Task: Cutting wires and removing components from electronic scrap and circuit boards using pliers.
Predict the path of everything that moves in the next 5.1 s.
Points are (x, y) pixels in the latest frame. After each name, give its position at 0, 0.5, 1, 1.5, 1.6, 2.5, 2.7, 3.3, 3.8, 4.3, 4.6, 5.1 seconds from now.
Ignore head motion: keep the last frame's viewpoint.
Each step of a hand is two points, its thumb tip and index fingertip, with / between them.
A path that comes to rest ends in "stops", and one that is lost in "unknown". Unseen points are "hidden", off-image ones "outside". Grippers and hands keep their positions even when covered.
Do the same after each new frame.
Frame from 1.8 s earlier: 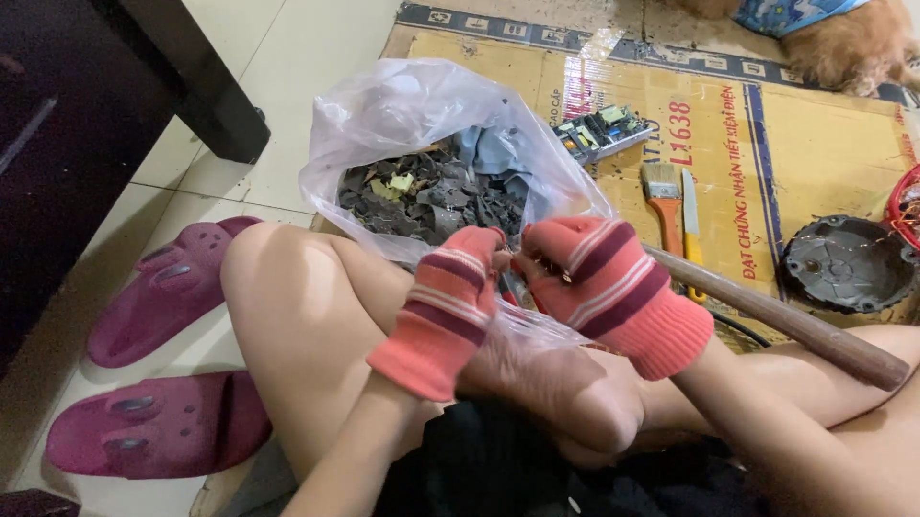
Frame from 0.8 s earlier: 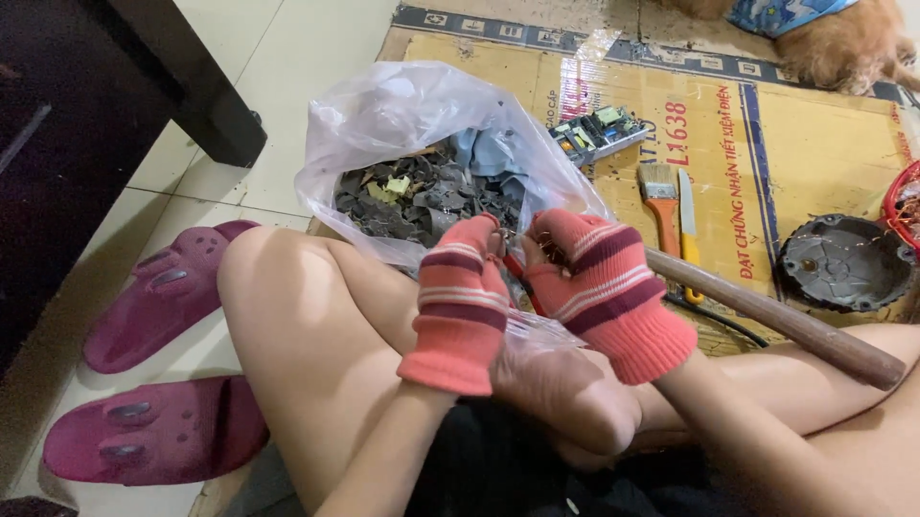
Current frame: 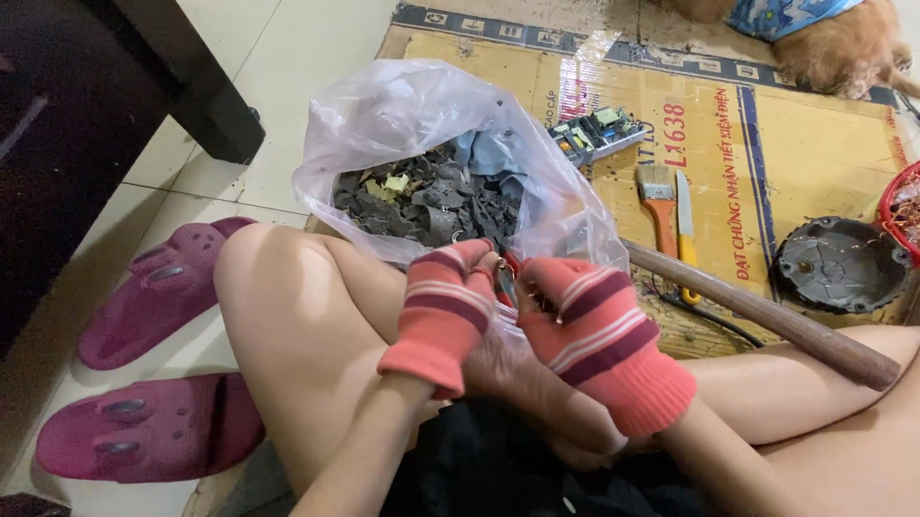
tangle of thin copper wire: (538, 296) (519, 291) (535, 276) (599, 245) (542, 263) (602, 231) (617, 223) (640, 263) (657, 246) (698, 236) (692, 216) (667, 210)
left hand: (494, 255)/(508, 263) (479, 241)/(485, 249) (477, 241)/(488, 249) (479, 249)/(491, 240) (475, 242)/(490, 227) (536, 219)/(543, 213) (557, 260)/(566, 270) (453, 236)/(416, 155) (574, 266)/(568, 250) (582, 237)/(582, 219) (547, 256)/(565, 244) (475, 213)/(475, 166)
right hand: (525, 307)/(521, 293) (515, 311)/(518, 302) (506, 283)/(500, 274) (570, 239)/(565, 236) (518, 269)/(513, 260) (622, 221)/(624, 212) (606, 211)/(604, 201) (597, 250)/(609, 243) (649, 218)/(644, 224) (661, 206)/(677, 215) (668, 201)/(673, 199) (683, 176)/(690, 185)

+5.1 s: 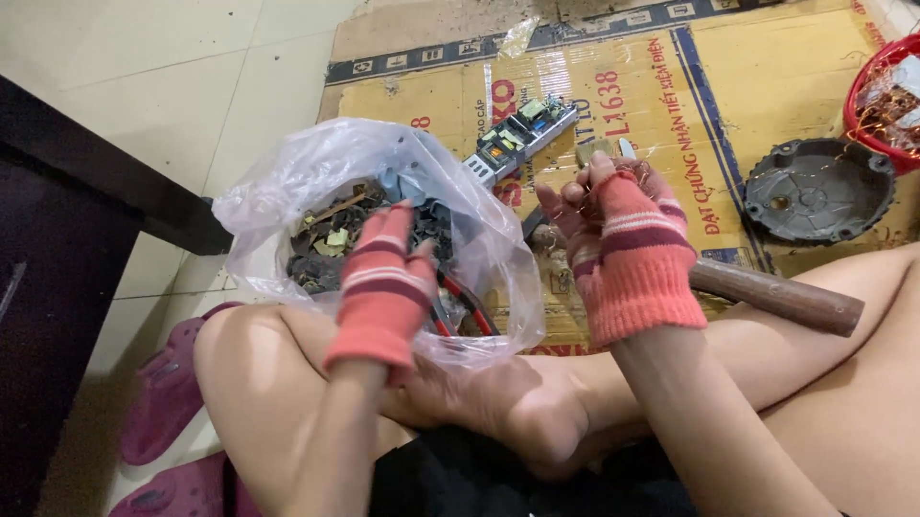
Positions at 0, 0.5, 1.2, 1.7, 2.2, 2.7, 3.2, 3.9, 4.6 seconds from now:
tangle of thin copper wire: (607, 187) (631, 201) (664, 215) (619, 266) (555, 289) (547, 304) (538, 317) (537, 327) (566, 329)
left hand: (420, 245)/(413, 199) (544, 250)/(553, 259) (491, 228)/(492, 211) (615, 314)/(627, 337) (521, 285)/(544, 310) (524, 334)/(533, 307) (529, 353)/(528, 301) (536, 325)/(545, 310) (555, 330)/(566, 308)
right hand: (607, 149)/(625, 152) (618, 170)/(641, 175) (633, 197)/(641, 197) (654, 173)/(637, 221) (554, 270)/(553, 269) (525, 364)/(526, 339) (556, 340)/(545, 330) (536, 371)/(513, 345) (573, 385)/(546, 293)

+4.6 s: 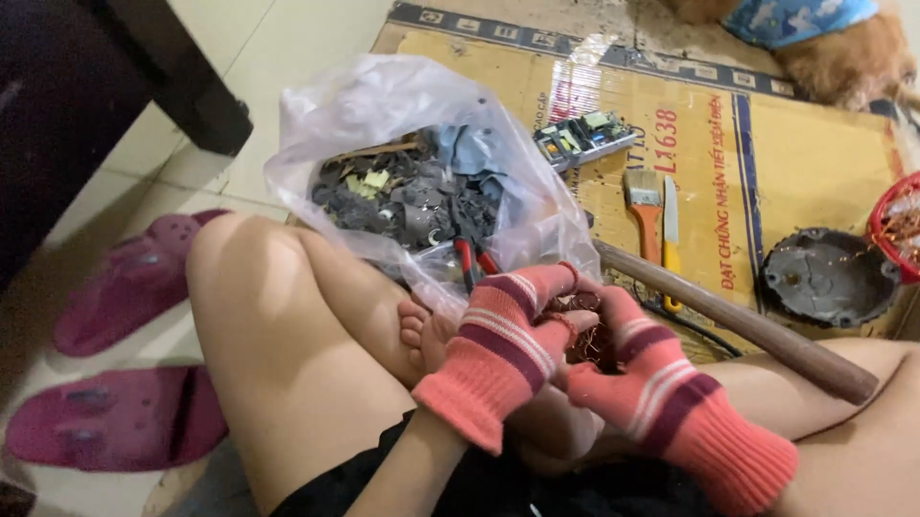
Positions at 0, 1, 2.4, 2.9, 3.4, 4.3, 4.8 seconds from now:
tangle of thin copper wire: (582, 325) (637, 263) hidden hidden hidden hidden hidden
left hand: (578, 321)/(594, 303) (613, 271)/(615, 253) (649, 316)/(651, 325) (643, 311)/(644, 318) (644, 316)/(642, 325) (644, 310)/(641, 320) (632, 300)/(633, 306)
right hand: (569, 378)/(563, 288) (656, 318)/(656, 230) (918, 255)/outside outside (780, 278)/(786, 274) (907, 266)/(903, 259) (863, 258)/(860, 264)

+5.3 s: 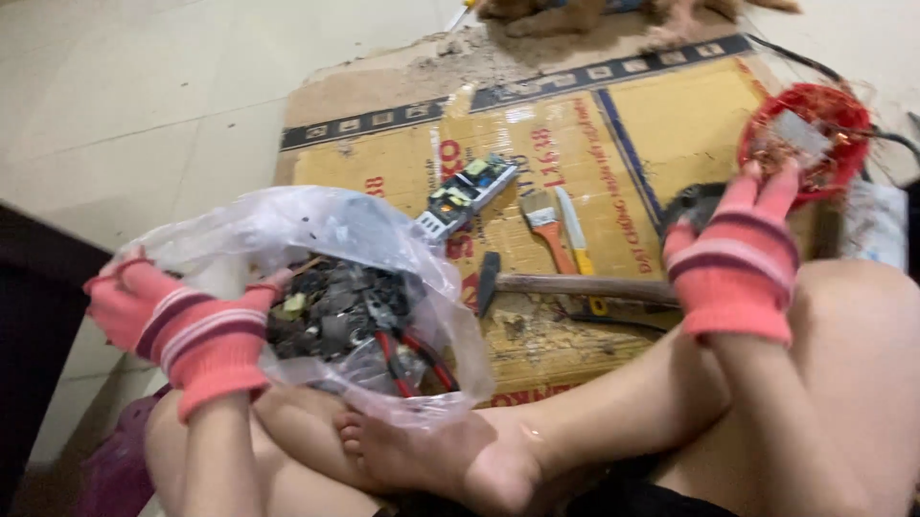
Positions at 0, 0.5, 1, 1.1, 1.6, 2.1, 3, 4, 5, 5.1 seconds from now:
translucent plastic bag of scrap: (333, 304) (371, 303) (345, 300) (365, 289) (322, 285) (344, 294) (306, 303) (306, 303) (325, 258) (290, 228)
left hand: (283, 271)/(140, 242) (283, 262)/(207, 268) (243, 262)/(202, 271) (242, 280)/(205, 288) (219, 339)/(186, 339) (210, 330)/(216, 332) (206, 322)/(220, 333) (205, 318)/(214, 330) (229, 216)/(186, 203) (205, 181)/(157, 164)
right hand: (690, 211)/(788, 205) (457, 331)/(463, 325) (393, 302)/(427, 287) (409, 296)/(440, 292) (428, 192)/(425, 190) (382, 222)/(381, 218) (429, 178)/(432, 172) (337, 159)/(335, 159) (342, 282)/(349, 276) (330, 292)/(334, 286)

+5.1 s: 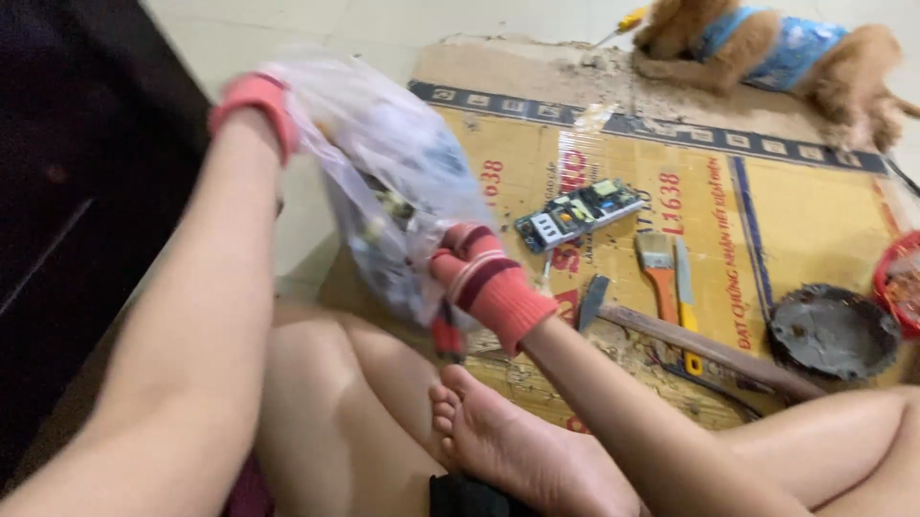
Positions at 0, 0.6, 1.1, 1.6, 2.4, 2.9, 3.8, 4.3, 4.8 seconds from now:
translucent plastic bag of scrap: (391, 187) (363, 227) stops
wooden-handled hammer: (696, 345) (696, 345) (707, 331) (785, 282) (806, 286) stops
power supply circuit board: (581, 214) (581, 214) (581, 214) (581, 214) (560, 232) (533, 321) (528, 318) (529, 321) (536, 329)
screwdriver with tan taped handle: hidden (542, 302) (532, 308) (586, 351) (611, 339) (687, 337) (662, 335) (654, 330) (656, 350)
left hand: (324, 115)/(277, 84) (419, 194)/(378, 144) (547, 316)/(522, 289) (563, 352)/(537, 339) (511, 272)/(488, 245) (468, 352)/(460, 306) (589, 346)/(556, 288) (595, 352)/(562, 291) (600, 353)/(567, 294)
right hand: (439, 263)/(432, 258) (585, 347)/(574, 335) (647, 332)/(646, 316) (688, 263)/(703, 245) (597, 380)/(559, 355) (690, 350)/(687, 315) (669, 336)/(672, 344) (660, 332)/(664, 341) (658, 355)/(659, 347)

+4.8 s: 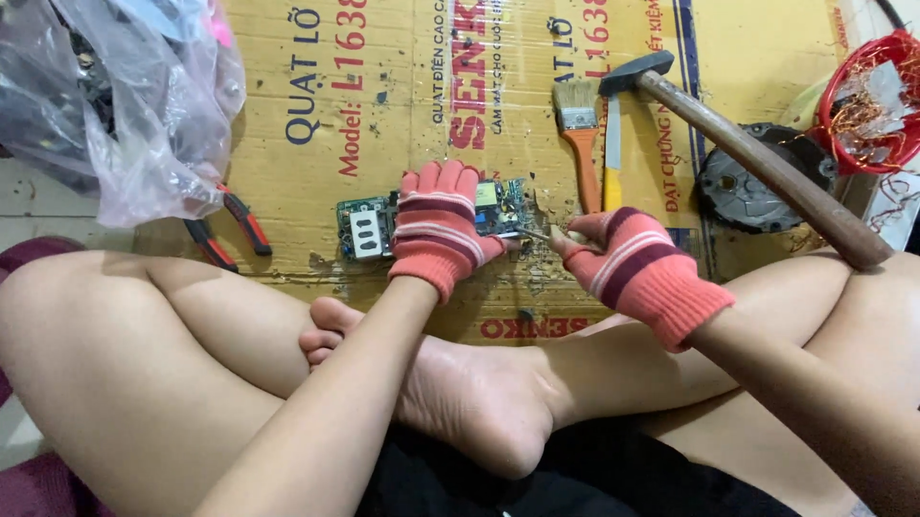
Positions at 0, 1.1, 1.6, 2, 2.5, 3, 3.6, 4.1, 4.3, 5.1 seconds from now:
screwdriver with tan taped handle: (563, 240) (560, 245) (550, 254) (531, 236) (563, 237) (547, 206) (548, 195) (545, 224) (539, 241) (525, 258)
right hand: (564, 247)/(568, 235) (562, 248)/(566, 230) (552, 260)/(558, 251) (540, 245)/(542, 240) (572, 253)/(570, 232) (553, 202)/(575, 227) (556, 184)/(562, 188) (553, 232)/(553, 236) (539, 246)/(553, 244) (527, 265)/(536, 272)

